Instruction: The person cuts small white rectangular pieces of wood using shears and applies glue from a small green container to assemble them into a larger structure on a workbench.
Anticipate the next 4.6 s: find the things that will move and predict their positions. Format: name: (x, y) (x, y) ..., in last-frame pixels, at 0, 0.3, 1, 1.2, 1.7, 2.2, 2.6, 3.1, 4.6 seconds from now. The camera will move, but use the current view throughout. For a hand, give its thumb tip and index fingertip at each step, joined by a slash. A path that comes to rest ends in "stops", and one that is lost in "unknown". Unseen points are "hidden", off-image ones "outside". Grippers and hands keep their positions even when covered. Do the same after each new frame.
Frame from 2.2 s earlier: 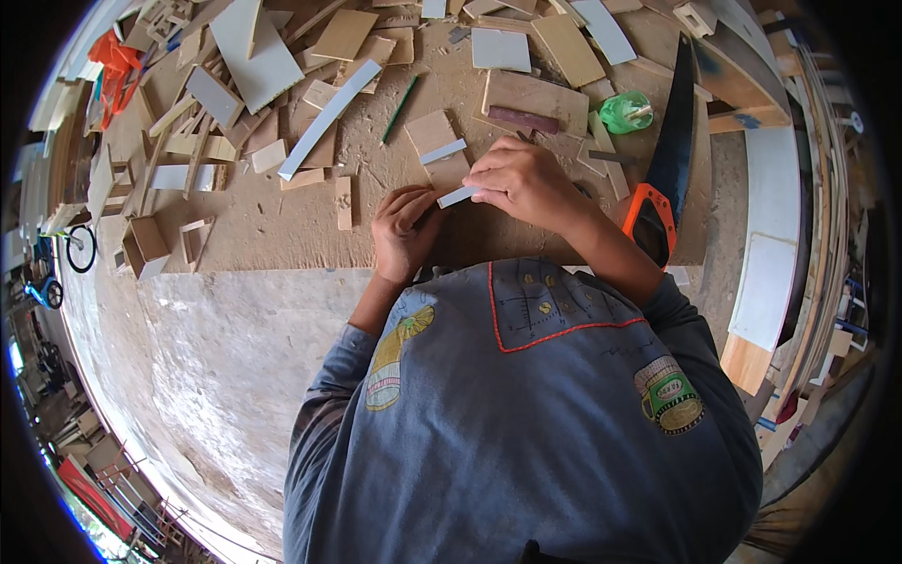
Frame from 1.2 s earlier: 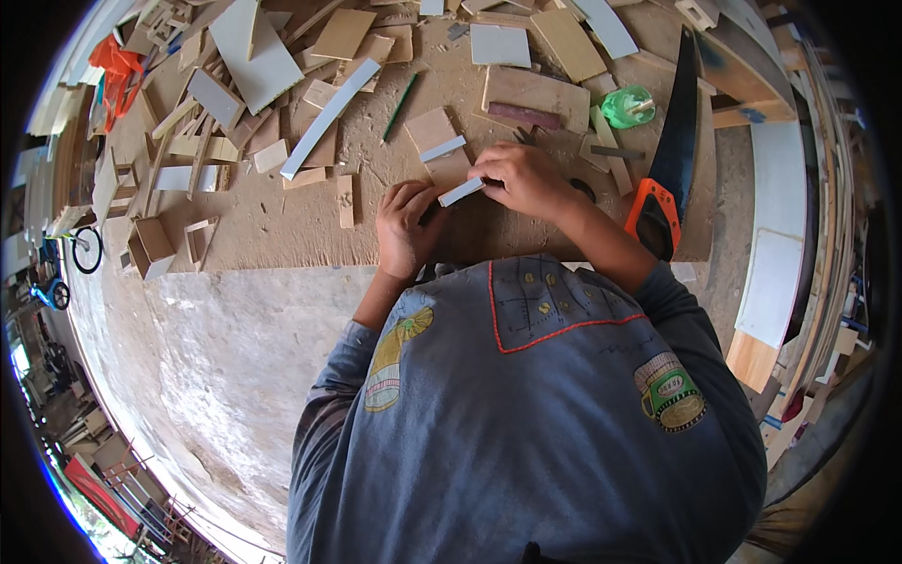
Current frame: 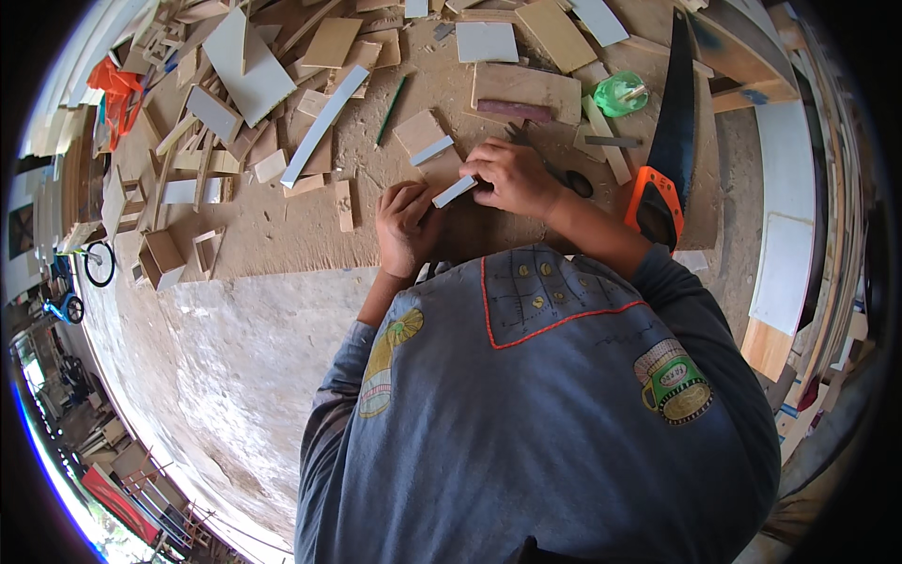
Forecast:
small wooden shelf assembly: (433, 152) (433, 152) (433, 152) (433, 152) (433, 152) (431, 156) (431, 166) (447, 189) (452, 191)
white laminate strip: (454, 192) (454, 192) (454, 191) (454, 191) (454, 191) (458, 186) (476, 163) (458, 135) (463, 133)
left hand: (439, 209)/(435, 189) (440, 209)/(435, 190) (440, 210)/(434, 189) (442, 210)/(432, 189) (447, 213)/(429, 196) (382, 151)/(408, 110) (393, 183)/(396, 143) (442, 231)/(415, 213) (447, 123)/(445, 117)
right hand: (478, 191)/(467, 175) (476, 194)/(467, 174) (492, 181)/(477, 157) (543, 160)/(533, 141) (502, 194)/(498, 177) (513, 203)/(502, 189) (528, 206)/(518, 190) (472, 140)/(471, 114) (476, 128)/(479, 120)

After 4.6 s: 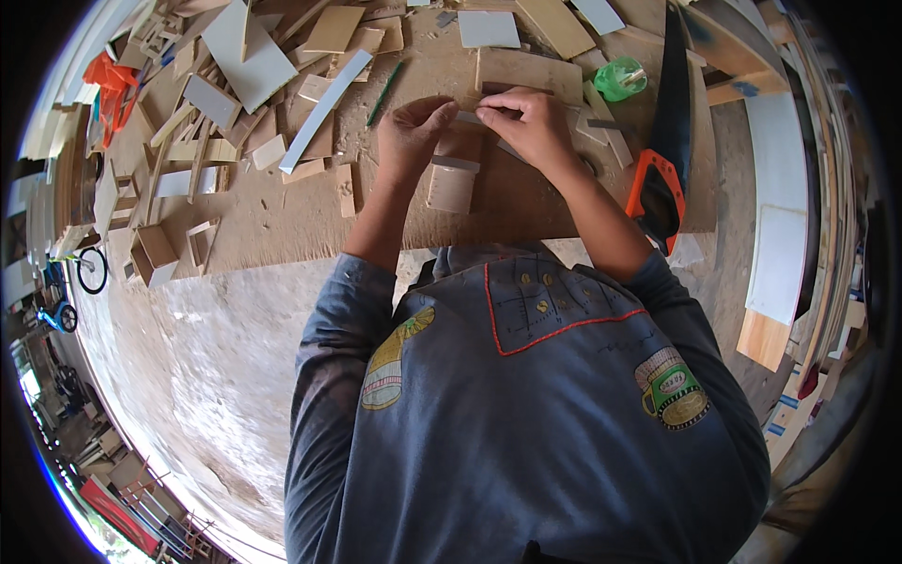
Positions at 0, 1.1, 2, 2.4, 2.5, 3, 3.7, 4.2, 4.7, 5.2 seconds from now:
short white laminate strip: hidden hidden (510, 180) (475, 201) (474, 202) (470, 207) stops
left hand: (451, 107)/(447, 102) (392, 145)/(391, 131) (446, 228)/(445, 212) (443, 225)/(440, 203) (444, 225)/(440, 200) (451, 219)/(451, 198) (448, 215)/(447, 198) stops
right hand: (480, 111)/(483, 104) (504, 146)/(506, 115) (519, 188)/(516, 179) (482, 211)/(476, 187) (487, 214)/(482, 186) (491, 213)/(488, 198) (485, 214)/(485, 200) stops

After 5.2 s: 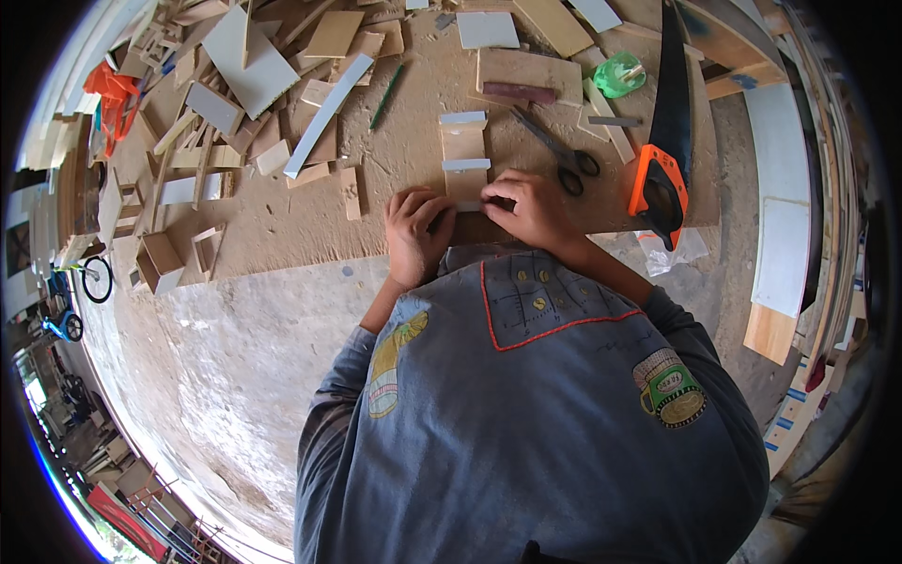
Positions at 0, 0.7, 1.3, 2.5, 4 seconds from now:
short white laminate strip: (468, 206) (466, 208) (458, 205) (453, 184) (436, 186)
left hand: (450, 212)/(448, 201) (449, 209)/(442, 196) (456, 221)/(447, 193) (447, 210)/(444, 188) (433, 203)/(426, 201)
right hand: (486, 208)/(488, 199) (486, 215)/(482, 205) (478, 221)/(469, 205) (476, 207)/(456, 182) (622, 70)/(625, 62)

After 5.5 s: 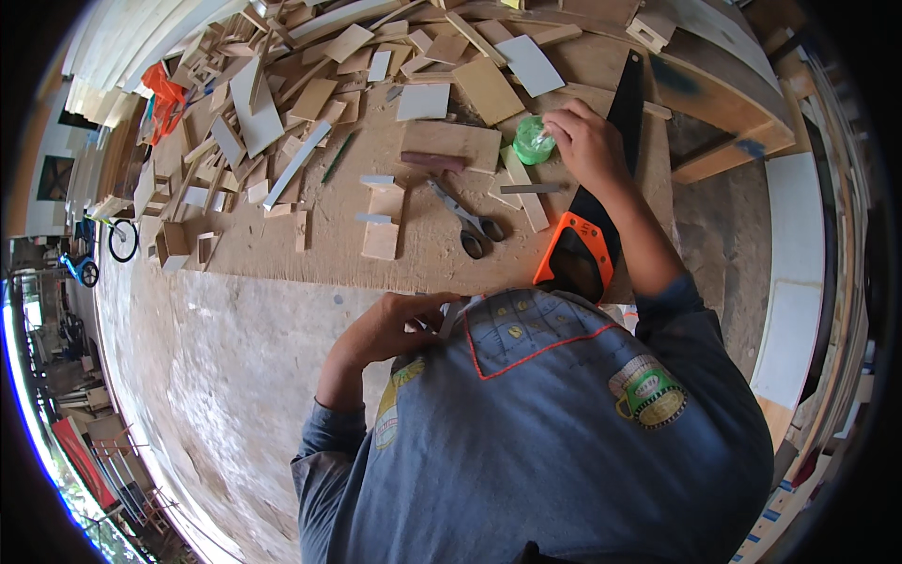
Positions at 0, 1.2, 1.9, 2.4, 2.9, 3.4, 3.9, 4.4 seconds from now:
short white laminate strip: hidden (409, 244) (416, 240) (417, 238) (418, 238) (405, 244) (365, 249) (374, 243)
glue applicator stick: (543, 135) (436, 235) (442, 231) (440, 237) (443, 232) (458, 202) (490, 173) (515, 167)
left hand: (429, 337)/(458, 296) (387, 272)/(424, 218) (407, 271)/(427, 213) (410, 266)/(428, 212) (413, 267)/(429, 212) (397, 275)/(415, 222) (378, 268)/(353, 237) (370, 266)/(368, 227)
right hand: (551, 126)/(550, 122) (479, 220)/(471, 209) (477, 236)/(469, 228) (478, 240)/(468, 231) (481, 229)/(470, 223) (495, 202)/(487, 194) (525, 174)/(521, 165) (545, 167)/(541, 158)

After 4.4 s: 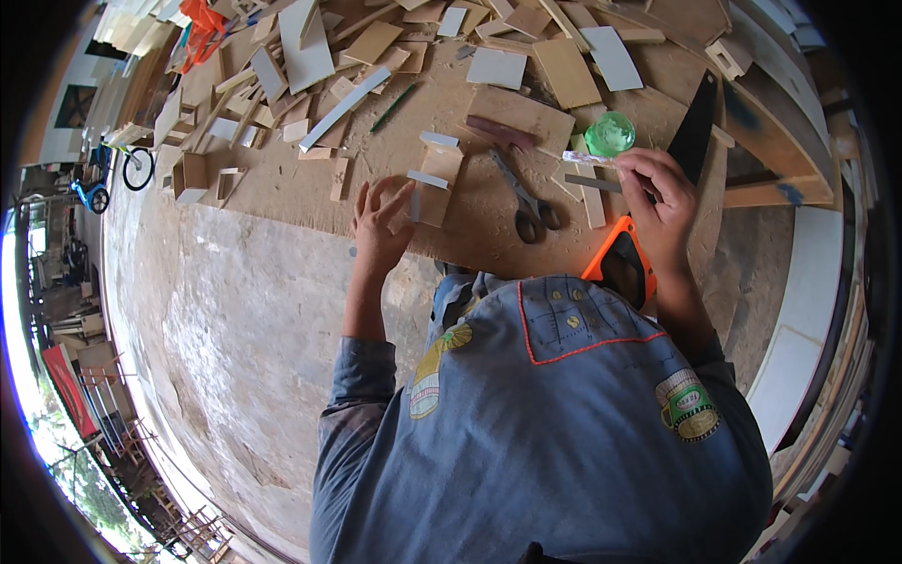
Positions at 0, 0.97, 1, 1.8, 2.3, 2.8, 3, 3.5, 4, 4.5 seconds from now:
glue applicator stick: (591, 159) (623, 134) stops
left hand: (407, 227)/(412, 186) (406, 225)/(415, 180) (406, 225)/(415, 180) (408, 226)/(402, 201) (412, 220)/(405, 203) (415, 216)/(411, 202) (415, 216)/(413, 202) (412, 219)/(404, 199) (420, 205)/(411, 200) (419, 202)/(411, 195)
right hand: (624, 168)/(623, 159) (614, 125)/(613, 106) (613, 126)/(612, 107) (605, 135)/(602, 120) (473, 190)/(459, 173) stops

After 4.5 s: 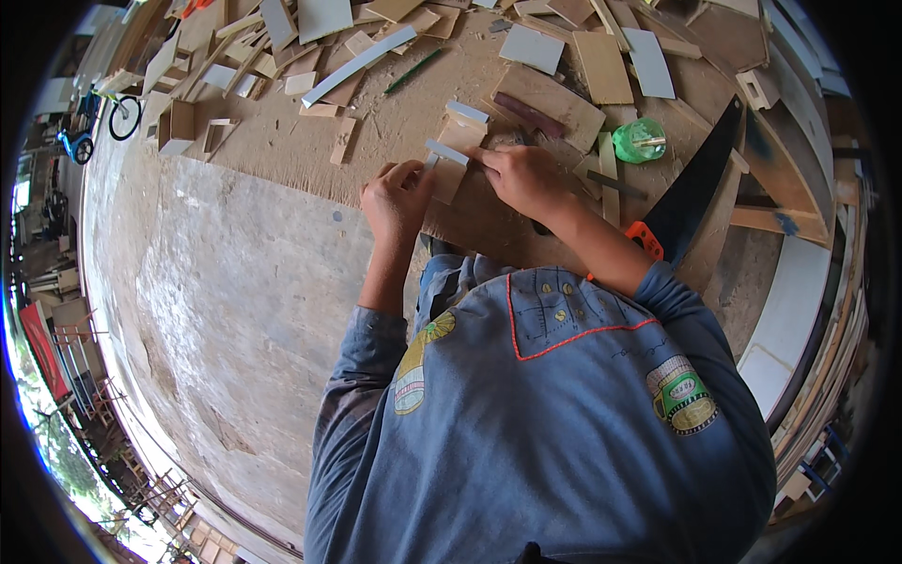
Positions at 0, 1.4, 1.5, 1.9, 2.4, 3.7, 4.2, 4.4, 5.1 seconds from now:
left hand: (427, 175)/(419, 167) (427, 174)/(420, 165) (426, 173)/(419, 165) (414, 168)/(416, 162) (415, 171)/(416, 161) (424, 162)/(417, 161) (425, 163)/(416, 162) (425, 164)/(417, 163) (440, 204)/(430, 164)

